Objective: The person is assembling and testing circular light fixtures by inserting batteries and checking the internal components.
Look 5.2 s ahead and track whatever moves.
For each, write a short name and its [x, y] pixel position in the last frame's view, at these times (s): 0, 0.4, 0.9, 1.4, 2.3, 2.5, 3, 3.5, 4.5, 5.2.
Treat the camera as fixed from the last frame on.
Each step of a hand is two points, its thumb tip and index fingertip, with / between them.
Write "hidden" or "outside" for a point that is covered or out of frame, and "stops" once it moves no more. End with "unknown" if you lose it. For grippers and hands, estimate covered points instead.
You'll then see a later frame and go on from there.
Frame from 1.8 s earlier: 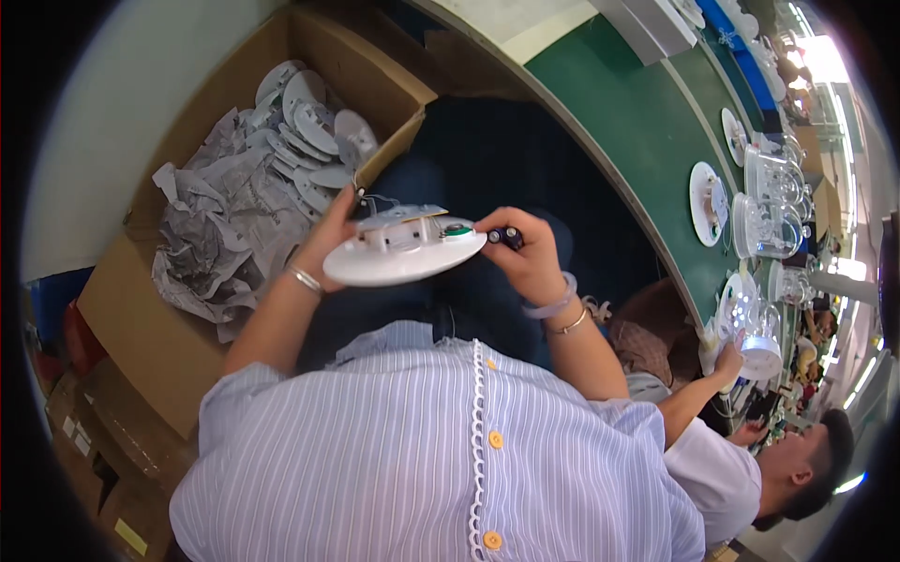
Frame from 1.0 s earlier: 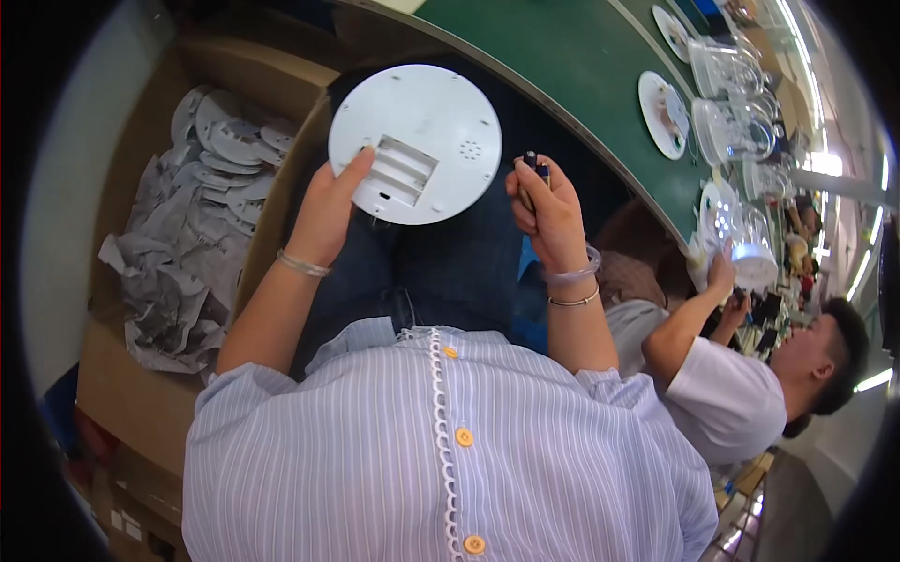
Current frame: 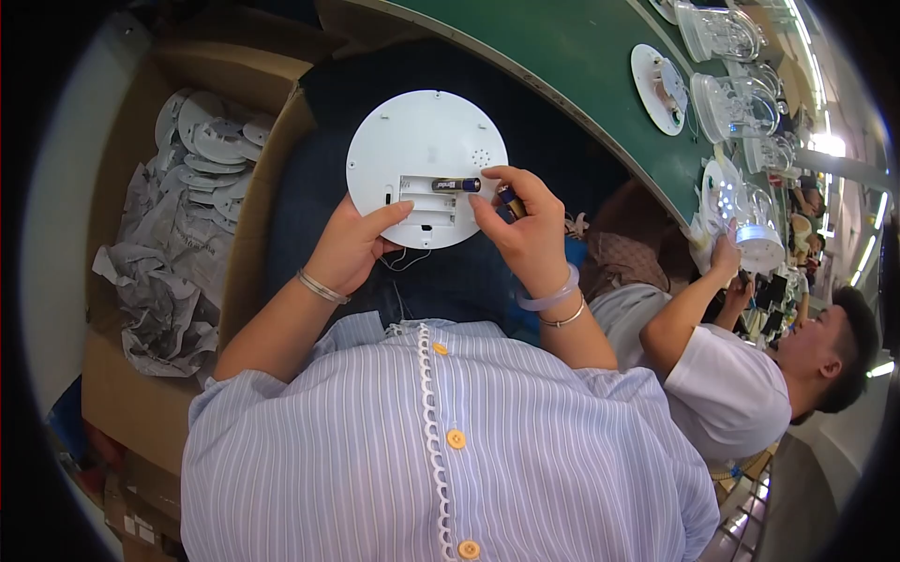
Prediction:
white round lamp base: [427, 169] [418, 185] [441, 220] [438, 225] [447, 203] [442, 202] [433, 201] [438, 197] [430, 213] [420, 176]
blue and gold AA battery: [456, 185] [422, 201] [439, 228] [436, 233] [436, 216] [425, 213] [431, 215] [437, 211] [428, 226] [425, 188]
blue and gold AA battery: [510, 200] [456, 213] [469, 223] [469, 218] [445, 241] [430, 230] [431, 231] [437, 229] [426, 240] [426, 202]
blue and gold AA battery: [502, 209] hidden hidden hidden [457, 252] [471, 240] [511, 206] [523, 199] hidden [480, 208]
left hand: [409, 206]/[406, 177] [401, 225]/[401, 194] [424, 243]/[430, 222] [426, 249]/[432, 230] [411, 201]/[424, 204] [403, 197]/[419, 202] [417, 218]/[413, 195] [423, 227]/[422, 197] [413, 230]/[406, 201] [391, 188]/[400, 181]
right hand: [478, 202]/[490, 173] [444, 217]/[448, 199] [454, 235]/[462, 225] [449, 237]/[465, 221] [439, 246]/[441, 230] [433, 245]/[436, 225] [512, 216]/[511, 182] [515, 205]/[513, 182] [473, 220]/[467, 216] [475, 219]/[471, 201]

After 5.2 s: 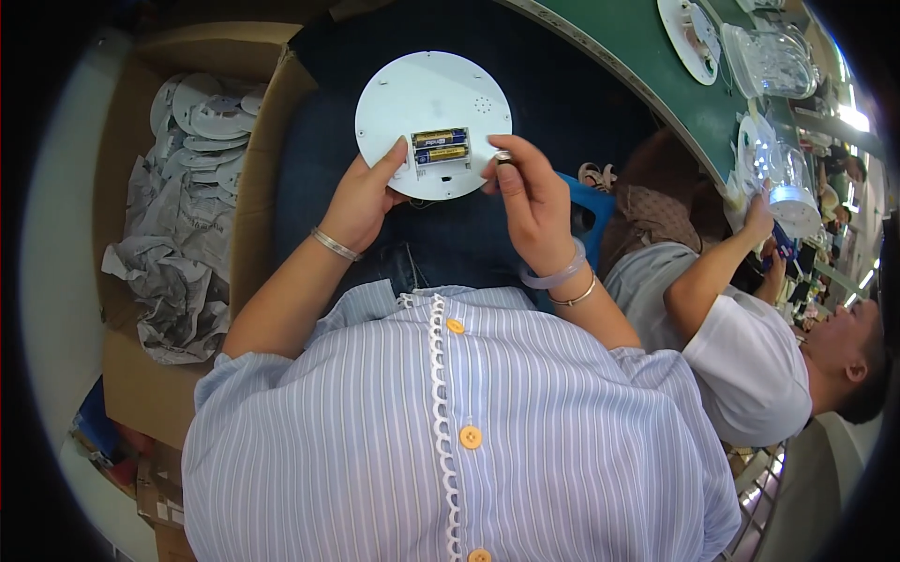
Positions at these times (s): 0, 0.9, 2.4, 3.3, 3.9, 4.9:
white round lamp base: [433, 125] [435, 105] [72, 322] hidden outside outside
blue and gold AA battery: [440, 138] [441, 132] hidden [140, 82] hidden hidden
blue and gold AA battery: [442, 153] [442, 149] hidden [105, 110] hidden hidden
blue and gold AA battery: [502, 156] [442, 165] hidden [75, 138] hidden hidden
right hand: [496, 169]/[491, 149] [464, 162]/[482, 129] [342, 225]/[286, 206] [473, 110]/outside [699, 27]/[688, 19] unknown

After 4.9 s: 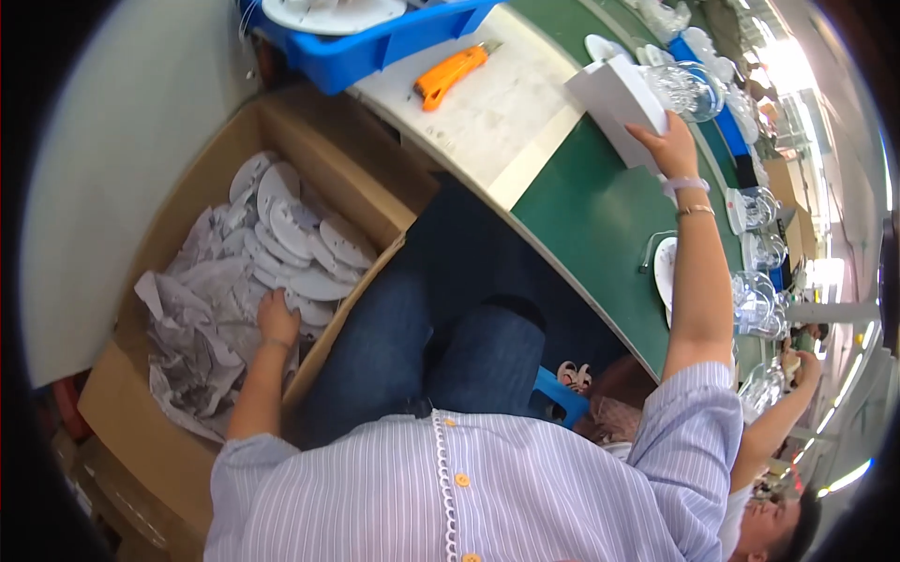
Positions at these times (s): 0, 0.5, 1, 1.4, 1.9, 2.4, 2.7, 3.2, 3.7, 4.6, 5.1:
white round lamp base: [312, 284] [330, 275] [305, 245] [309, 231] [464, 321] [498, 301] [486, 331] [524, 328] [532, 325] [530, 322] [523, 320]
white cardboard box of batteries: [619, 110] [601, 219] [595, 221] [606, 216] [603, 216] [609, 223] [613, 229] stops
blue and gold AA battery: hidden hidden hidden hidden hidden hidden hidden [637, 254] [632, 248] [556, 353] [534, 342]
left hand: [295, 311]/[283, 290] [318, 255]/[311, 262] [300, 247]/[293, 263] [256, 264]/[273, 272] [406, 324]/[427, 320] [441, 330]/[462, 321] [447, 331]/[454, 316] [488, 338]/[501, 319] [495, 333]/[511, 315] [501, 318]/[511, 304] [489, 329]/[499, 307]
right hand: [632, 127]/[661, 118] [628, 238]/[645, 213] [620, 241]/[628, 201] [666, 196]/[657, 186] [650, 196]/[652, 187] [661, 271]/[670, 255] [661, 276]/[663, 262] [642, 260]/[644, 251] [637, 248]/[638, 241] [557, 360]/[581, 333] [561, 341]/[578, 303]

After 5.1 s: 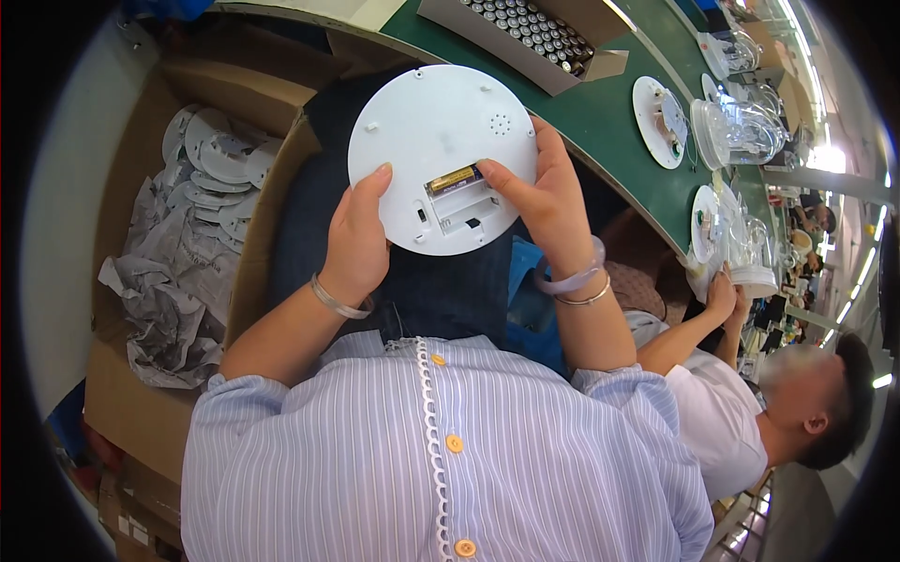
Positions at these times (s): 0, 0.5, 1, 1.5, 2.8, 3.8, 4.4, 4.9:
white round lamp base: [442, 160] [379, 122] [427, 119] [441, 114] [421, 108] [411, 115] [411, 115] [425, 115]
blue and gold AA battery: [454, 178] [389, 139] [442, 126] [459, 118] [432, 121] [422, 121] [424, 120] [440, 126]
blue and gold AA battery: hidden hidden [566, 63] [467, 131] [442, 138] [433, 137] [435, 135] [450, 146]
blue and gold AA battery: hidden hidden hidden hidden hidden [526, 19] [479, 71] [461, 162]
left hand: [382, 170]/[405, 151] [302, 153]/[325, 118] [383, 125]/[400, 110] [407, 122]/[423, 107] [422, 154]/[399, 104] [398, 140]/[391, 113] [399, 138]/[395, 112] [413, 149]/[400, 111]
right hand: [484, 165]/[505, 125] [571, 66]/[588, 77] [573, 63]/[585, 58] [491, 137]/[497, 115] [472, 126]/[484, 102] [528, 12]/[529, 8] [494, 93]/[492, 75] [484, 139]/[500, 92]

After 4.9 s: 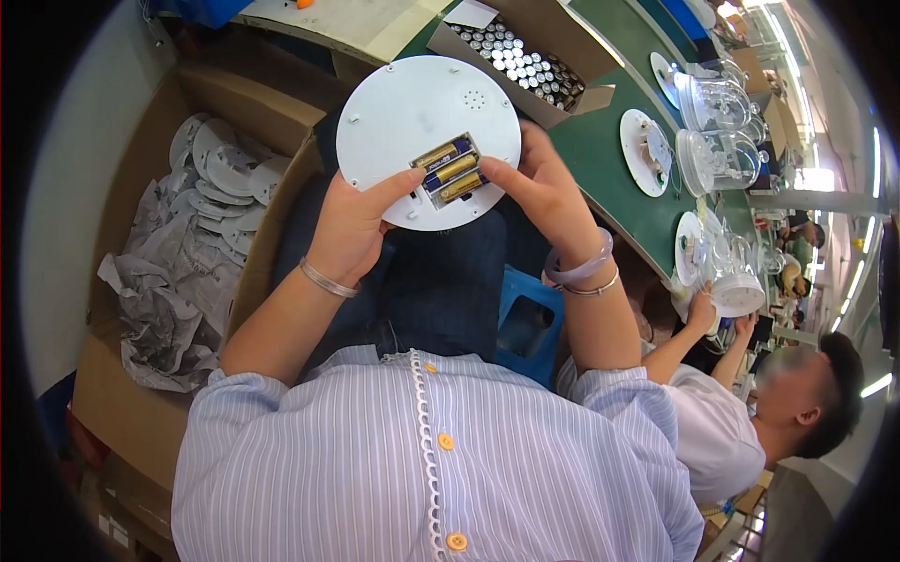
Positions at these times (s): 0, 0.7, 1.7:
blue and gold AA battery: [442, 153] [433, 132] [447, 173]
blue and gold AA battery: [450, 171] [442, 154] [455, 189]
left hand: [417, 173]/[405, 137] [390, 156]/[394, 117] [411, 206]/[403, 162]
right hand: [482, 166]/[497, 123] [486, 231]/[448, 146] [486, 197]/[485, 165]

